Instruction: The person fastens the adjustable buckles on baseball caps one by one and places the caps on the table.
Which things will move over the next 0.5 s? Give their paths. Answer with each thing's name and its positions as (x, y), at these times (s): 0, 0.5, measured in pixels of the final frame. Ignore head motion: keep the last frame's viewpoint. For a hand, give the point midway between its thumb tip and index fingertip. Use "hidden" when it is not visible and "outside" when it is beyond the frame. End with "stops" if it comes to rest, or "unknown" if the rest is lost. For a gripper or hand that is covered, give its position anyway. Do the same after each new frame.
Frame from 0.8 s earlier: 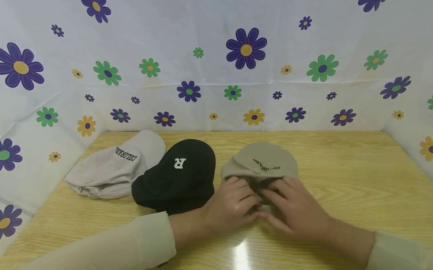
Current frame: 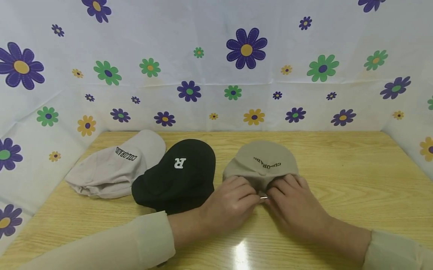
left hand: (250, 195) (220, 186)
right hand: (257, 191) (265, 181)

